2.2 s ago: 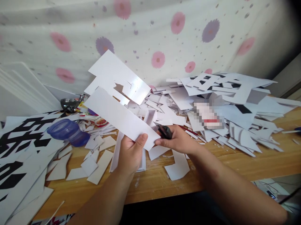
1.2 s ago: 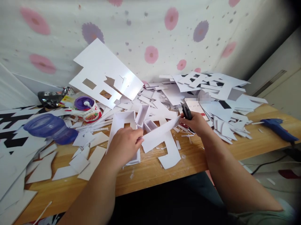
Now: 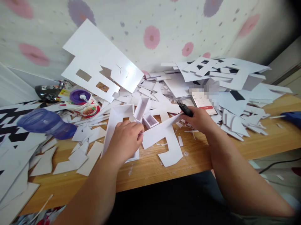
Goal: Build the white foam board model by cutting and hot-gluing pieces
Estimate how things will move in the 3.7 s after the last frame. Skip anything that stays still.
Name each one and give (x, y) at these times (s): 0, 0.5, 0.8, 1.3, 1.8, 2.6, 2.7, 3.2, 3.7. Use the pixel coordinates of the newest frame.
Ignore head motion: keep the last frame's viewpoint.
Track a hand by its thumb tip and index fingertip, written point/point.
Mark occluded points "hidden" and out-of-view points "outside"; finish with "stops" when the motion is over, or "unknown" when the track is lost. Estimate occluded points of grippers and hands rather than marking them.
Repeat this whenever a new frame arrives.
white foam board strip: (161, 130) (165, 127) (169, 127) (50, 155) (67, 145) hidden hidden hidden (80, 154)
black utility knife: (186, 110) (196, 112) (210, 107) (217, 129) (216, 137) (266, 134) (266, 135) (207, 138) (203, 137)
white foam board character model with raised walls: (147, 128) (147, 128) (147, 128) (147, 128) (147, 128) (116, 145) (120, 146) (135, 137) (140, 141)
left hand: (140, 133)/(141, 137) (145, 137)/(147, 138) (151, 146)/(152, 143) (61, 170)/(66, 156) (91, 149)/(92, 141) (91, 109)/(93, 108) (106, 108)/(109, 109) (135, 105)/(138, 101) (122, 177)/(130, 175)
right hand: (182, 117)/(181, 115) (184, 113)/(186, 111) (191, 112)/(194, 108) (201, 125)/(201, 123) (201, 134)/(200, 131) (250, 127)/(244, 125) (249, 129)/(242, 127) (207, 143)/(203, 137) (204, 141)/(201, 132)

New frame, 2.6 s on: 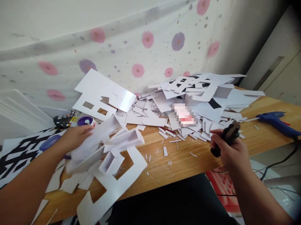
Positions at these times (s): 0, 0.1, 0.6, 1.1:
black utility knife: (226, 138) (227, 139) (187, 146) (183, 145)
white foam board character model with raised walls: (111, 159) (113, 161) (128, 151) (129, 154)
left hand: (92, 132)/(94, 131) (103, 130)/(106, 129) (126, 124)/(129, 120) (113, 187)/(118, 184)
right hand: (212, 133)/(211, 132) (212, 135)/(211, 133) (187, 151)/(184, 146) (184, 149)/(182, 141)

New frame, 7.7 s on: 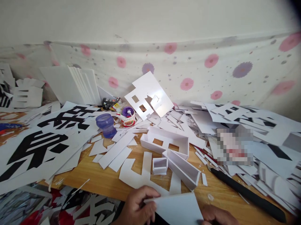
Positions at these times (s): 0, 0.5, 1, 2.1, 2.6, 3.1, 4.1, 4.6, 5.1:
curved wedge-shaped foam board piece: (176, 209) (177, 198) (145, 177) hidden hidden (160, 150) (139, 123) (147, 119) (145, 119)
white foam board strip: (186, 134) (186, 134) (186, 134) (186, 134) (186, 134) (186, 134) (192, 125) (194, 129) (187, 134)
left hand: (152, 200)/(157, 197) outside/(178, 188) (150, 186)/(149, 185) unknown

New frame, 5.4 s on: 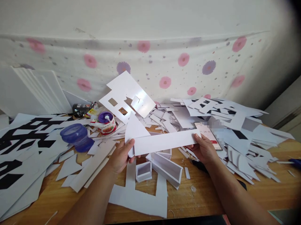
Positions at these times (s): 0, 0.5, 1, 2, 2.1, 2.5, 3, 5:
curved wedge-shaped foam board piece: (135, 130) (132, 130) (125, 127) (138, 131) (139, 130) (142, 130) (141, 131) hidden
white foam board strip: (167, 141) (166, 142) (168, 146) (156, 139) (156, 139) (161, 138) (159, 139) hidden
left hand: (136, 138)/(138, 141) (139, 146)/(137, 141) (139, 147)/(135, 139) (128, 138)/(143, 146) (129, 138)/(144, 146) (131, 139)/(148, 145) (127, 140)/(147, 144) unknown
right hand: (194, 134)/(192, 136) (195, 141)/(194, 136) (199, 145)/(198, 143) (180, 127)/(182, 123) (181, 128)/(183, 124) (184, 128)/(185, 125) (182, 129)/(183, 125) (172, 128)/(171, 130)

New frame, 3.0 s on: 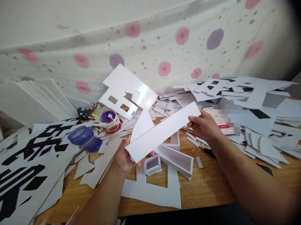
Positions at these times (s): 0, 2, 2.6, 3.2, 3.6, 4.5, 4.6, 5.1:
curved wedge-shaped foam board piece: (142, 126) hidden (116, 118) (117, 118) (117, 120) hidden hidden hidden
white foam board strip: (163, 132) hidden (124, 117) (126, 117) (122, 102) (122, 111) (127, 106) hidden
extra-long white foam board strip: hidden hidden hidden (145, 61) (115, 110) (130, 99) (131, 80) (95, 11)
right hand: (188, 118)/(189, 113) (177, 118)/(177, 120) unknown

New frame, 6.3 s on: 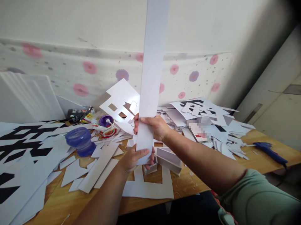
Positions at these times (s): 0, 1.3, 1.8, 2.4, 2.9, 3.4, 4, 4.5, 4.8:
white foam board character model with raised walls: (153, 166) (153, 166) (153, 166) (153, 166) (153, 166) (153, 163) (155, 147) stops
white foam board strip: hidden (147, 123) (165, 126) (197, 207) (155, 217) (130, 222) (123, 223) (135, 210) (137, 210)
extra-long white foam board strip: (151, 78) (190, 106) hidden hidden hidden hidden hidden hidden hidden
left hand: (152, 151)/(155, 151) (144, 138)/(136, 132) (151, 146)/(145, 133) (143, 220)/(152, 200) outside/(153, 200) outside/(133, 201) (130, 216)/(133, 194) (148, 190)/(148, 177) (149, 189)/(148, 179)
right hand: (140, 119)/(135, 118) (183, 101)/(181, 102) (184, 128)/(177, 117) (235, 200)/(218, 186) (184, 176)/(177, 169) (185, 178)/(184, 175) (175, 168)/(174, 165) (172, 172)/(171, 161) (173, 170)/(171, 162)

